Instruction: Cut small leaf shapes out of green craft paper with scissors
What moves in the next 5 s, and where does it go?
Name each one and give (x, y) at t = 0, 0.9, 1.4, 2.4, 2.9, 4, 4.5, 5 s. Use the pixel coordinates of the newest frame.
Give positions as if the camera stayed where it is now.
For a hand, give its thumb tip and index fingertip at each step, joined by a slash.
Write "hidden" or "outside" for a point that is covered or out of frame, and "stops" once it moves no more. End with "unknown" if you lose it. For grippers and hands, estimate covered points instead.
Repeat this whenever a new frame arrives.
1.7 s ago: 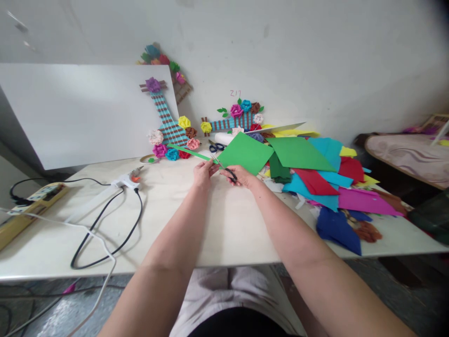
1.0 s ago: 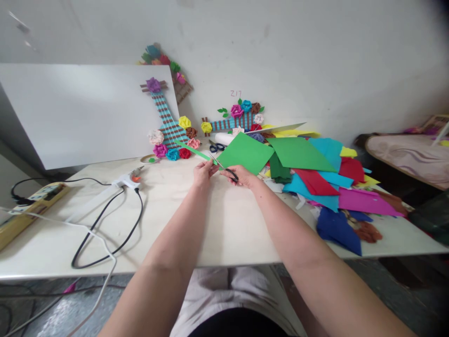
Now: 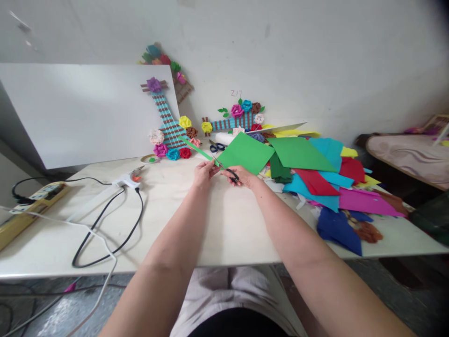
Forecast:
narrow green paper strip: (201, 152) (204, 151) (204, 151) (202, 151) (208, 150) (211, 150) (212, 151) (210, 147)

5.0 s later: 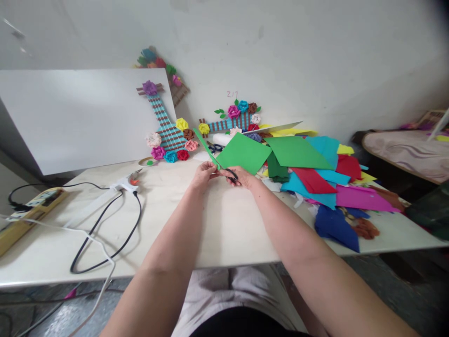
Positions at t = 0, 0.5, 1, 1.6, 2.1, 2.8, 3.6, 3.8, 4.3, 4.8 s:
narrow green paper strip: (207, 149) (211, 149) (213, 147) (212, 147) (212, 147) (212, 147) (214, 145) (214, 145) stops
left hand: (219, 167)/(214, 167) (219, 165)/(212, 161) (220, 165)/(214, 158) (219, 164)/(214, 157) (218, 165)/(210, 155) (217, 166)/(210, 158) (218, 166)/(214, 167) stops

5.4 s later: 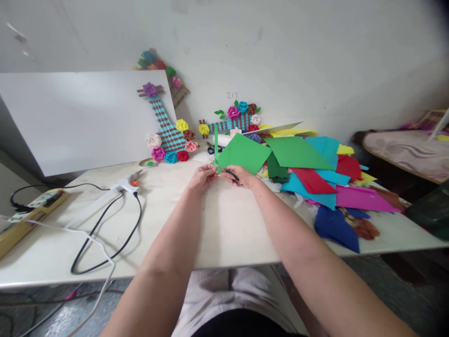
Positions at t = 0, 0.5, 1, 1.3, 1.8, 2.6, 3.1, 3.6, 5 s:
narrow green paper strip: (216, 145) (216, 145) (216, 145) (215, 144) (212, 144) (211, 145) (205, 149) (191, 166) (191, 166)
right hand: (221, 175)/(224, 175) (221, 175)/(223, 174) (220, 175)/(222, 174) (219, 175)/(222, 174) (219, 174)/(221, 175) (217, 173)/(220, 174) (216, 175)/(220, 172) (219, 170)/(223, 172) (220, 169)/(223, 161)

